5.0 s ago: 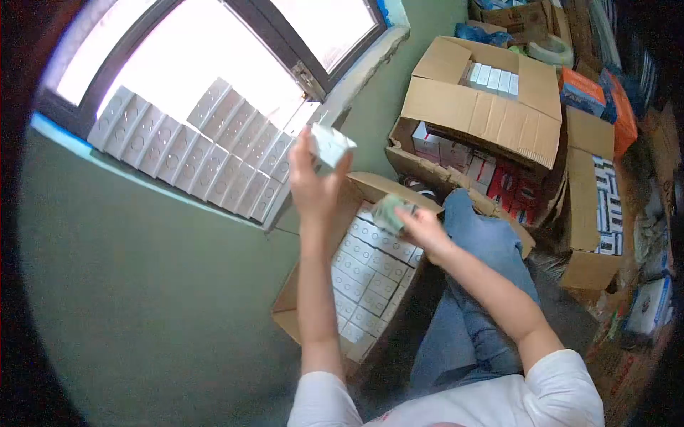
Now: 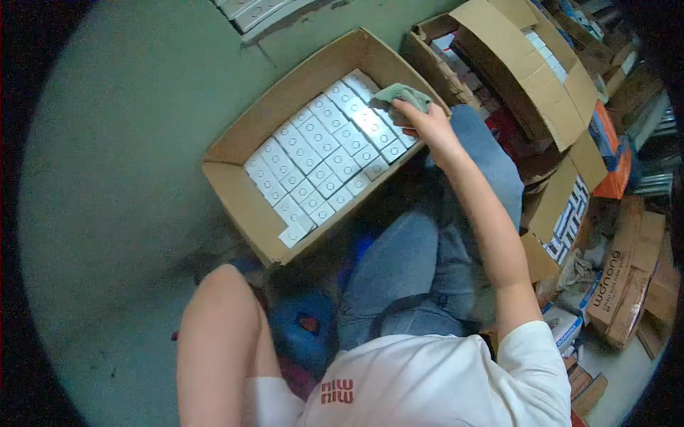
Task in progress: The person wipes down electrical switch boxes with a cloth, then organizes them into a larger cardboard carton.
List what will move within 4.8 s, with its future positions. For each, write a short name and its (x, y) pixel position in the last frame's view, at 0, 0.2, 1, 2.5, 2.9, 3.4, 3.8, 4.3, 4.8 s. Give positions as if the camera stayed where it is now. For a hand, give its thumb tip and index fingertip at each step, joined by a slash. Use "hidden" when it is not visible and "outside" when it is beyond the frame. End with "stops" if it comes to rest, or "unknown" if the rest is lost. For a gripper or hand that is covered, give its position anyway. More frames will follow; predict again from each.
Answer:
green cleaning cloth: hidden (400, 98) (416, 82) (432, 35) (447, 36) (437, 43) (440, 46) (425, 55) (417, 53)
white plastic switch box: (292, 235) (292, 235) (324, 182) (419, 53) (431, 52) (430, 57) (432, 58) (434, 47) (422, 44)

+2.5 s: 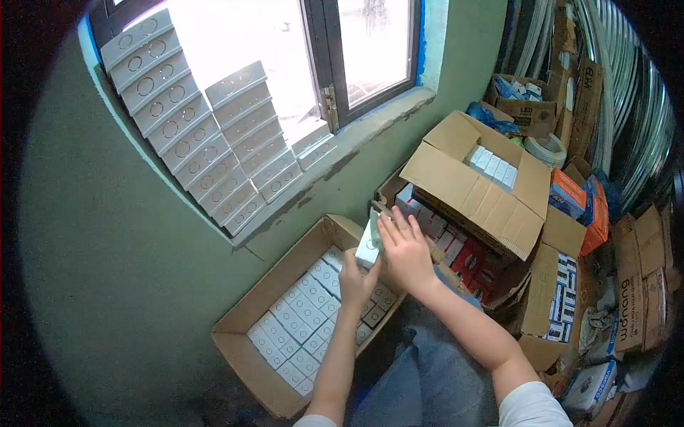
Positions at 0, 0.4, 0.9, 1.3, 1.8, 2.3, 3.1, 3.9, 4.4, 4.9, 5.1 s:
green cleaning cloth: (375, 227) (388, 223) (381, 230) (384, 234) (373, 247) (367, 246) (383, 238) (367, 251) (367, 243) (371, 252) (391, 227)
white plastic switch box: (368, 246) (377, 242) (376, 247) (380, 246) (380, 235) (370, 235) (368, 237) (354, 227) (368, 232) (360, 233) (371, 241)
left hand: (376, 260)/(359, 248) (382, 262)/(362, 243) (384, 261)/(361, 240) (386, 266)/(365, 243) (379, 263)/(365, 238) (373, 260)/(356, 240) (372, 262)/(354, 244) (364, 259)/(345, 239) (370, 262)/(355, 244) (366, 259)/(352, 251) (377, 266)/(363, 254)
right hand: (389, 247)/(383, 220) (397, 240)/(394, 213) (392, 249)/(385, 224) (394, 252)/(388, 227) (386, 260)/(377, 235) (388, 261)/(371, 239) (392, 256)/(373, 231) (379, 264)/(352, 251) (379, 269)/(357, 244) (380, 277)/(360, 247) (392, 255)/(385, 219)

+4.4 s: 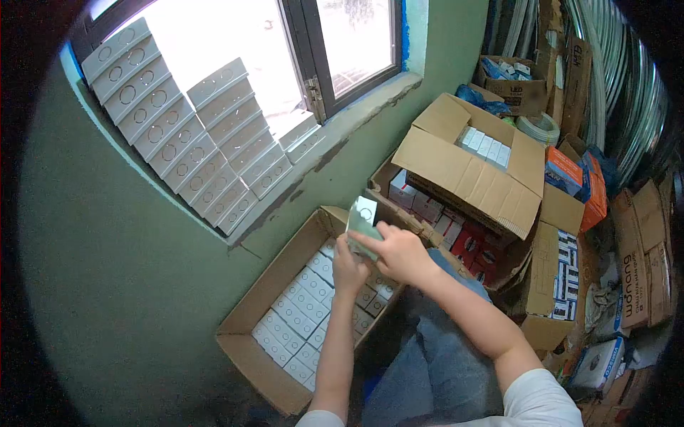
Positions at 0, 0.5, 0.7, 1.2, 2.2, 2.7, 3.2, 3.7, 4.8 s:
green cleaning cloth: (361, 232) (367, 241) (386, 213) (378, 217) (387, 228) (393, 233) (387, 229) (376, 240) (378, 227)
white plastic switch box: (362, 220) (353, 222) (365, 229) (363, 235) (371, 245) (363, 224) (359, 234) (360, 236) (366, 240)
left hand: (367, 250)/(350, 233) (362, 248)/(348, 240) (374, 254)/(359, 243) (365, 254)/(354, 243) (370, 260)/(364, 247) (367, 248)/(348, 221) (376, 249)/(356, 228) (371, 246)/(354, 228) (374, 246)/(359, 235)
right hand: (376, 256)/(351, 233) (377, 265)/(355, 236) (388, 241)/(379, 206) (395, 243)/(368, 218) (396, 244)/(381, 221) (372, 247)/(373, 228) (383, 239)/(383, 215) (377, 252)/(369, 220) (377, 243)/(375, 216)

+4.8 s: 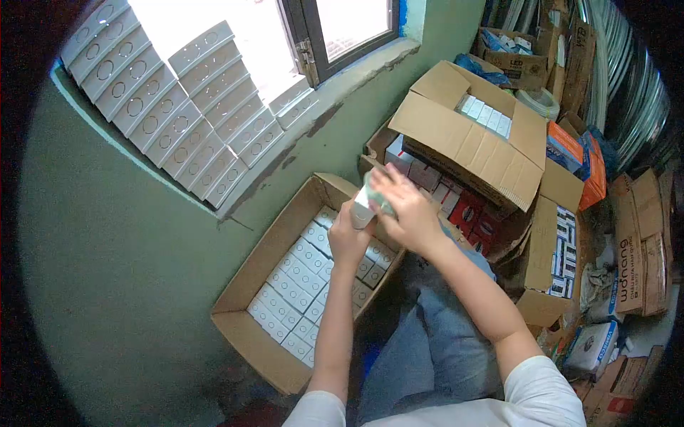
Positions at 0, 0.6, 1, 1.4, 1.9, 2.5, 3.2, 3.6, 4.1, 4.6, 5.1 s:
green cleaning cloth: (376, 193) (380, 198) (376, 197) (392, 182) (368, 180) (357, 191) (366, 201) (365, 189) (355, 205) (361, 196) (368, 190)
white plastic switch box: (363, 207) (366, 211) (370, 213) (369, 202) (353, 196) (349, 205) (362, 204) (360, 210) (350, 191) (354, 198) (360, 208)
left hand: (372, 214)/(356, 202) (371, 219)/(357, 205) (382, 228)/(359, 196) (380, 221)/(355, 195) (367, 216)/(347, 201) (366, 225)/(346, 209) (373, 222)/(357, 212) (375, 220)/(356, 213) stops
right hand: (376, 210)/(373, 182) (377, 210)/(376, 180) (378, 211)/(370, 177) (391, 184)/(398, 165) (372, 206)/(373, 188) (374, 225)/(351, 200) (375, 228)/(356, 199) (375, 220)/(355, 196) (369, 228)/(344, 215) (376, 219)/(352, 195) (377, 215)/(356, 193)

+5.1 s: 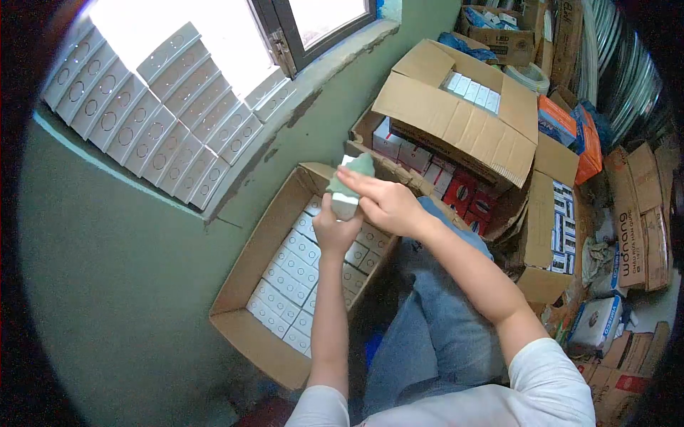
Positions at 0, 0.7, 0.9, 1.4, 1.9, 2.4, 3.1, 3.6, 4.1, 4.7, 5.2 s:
green cleaning cloth: (351, 176) (364, 184) (365, 177) (356, 179) (359, 181) (356, 189) (354, 176) (365, 196) (369, 193) (350, 175) (345, 169)
white plastic switch box: (346, 195) (357, 201) (356, 202) (350, 198) (348, 196) (339, 185) (350, 197) (331, 191) (347, 202) (356, 192) (357, 189)
left hand: (359, 202)/(339, 196) (372, 213)/(356, 189) (371, 207)/(348, 179) (367, 212)/(345, 184) (369, 205)/(347, 182) (358, 202)/(342, 180) (365, 215)/(342, 173) (352, 195)/(313, 180) (360, 216)/(334, 188) (366, 209)/(339, 185) (365, 206)/(337, 181)
right hand: (363, 201)/(338, 180) (359, 192)/(354, 176) (367, 194)/(357, 181) (360, 209)/(348, 190) (355, 208)/(349, 192) (355, 224)/(342, 210) (354, 192)/(356, 166) (365, 171)/(364, 183) (372, 180)/(362, 170) (361, 191)/(356, 172) (356, 184)/(354, 169)

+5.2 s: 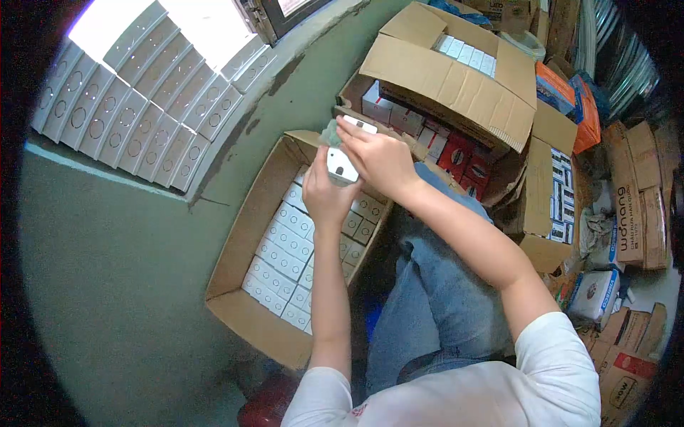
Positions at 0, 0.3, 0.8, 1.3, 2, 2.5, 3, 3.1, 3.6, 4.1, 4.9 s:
green cleaning cloth: (332, 133) (320, 166) (323, 153) (330, 140) (324, 165) (354, 123) (385, 179) (379, 187) (371, 191) (376, 193) (386, 215)
white plastic switch box: (346, 155) (339, 144) (334, 148) (323, 148) (321, 149) (348, 153) (267, 49) (250, 29) (237, 38) hidden hidden
left hand: (356, 172)/(324, 147) (343, 166)/(302, 145) (345, 170)/(307, 144) (341, 166)/(300, 144) (344, 165)/(299, 150) (360, 173)/(326, 147) (281, 70)/(236, 51) (258, 41)/(218, 30) (229, 46)/(213, 49) outside unknown
right hand: (345, 149)/(342, 133) (338, 174)/(320, 159) (342, 161)/(325, 147) (346, 152)/(331, 134) (344, 178)/(319, 165) (361, 132)/(351, 116) (386, 156)/(376, 143) (380, 165)/(368, 157) (376, 161)/(365, 157) (388, 200)/(384, 195) (368, 188)/(381, 191)

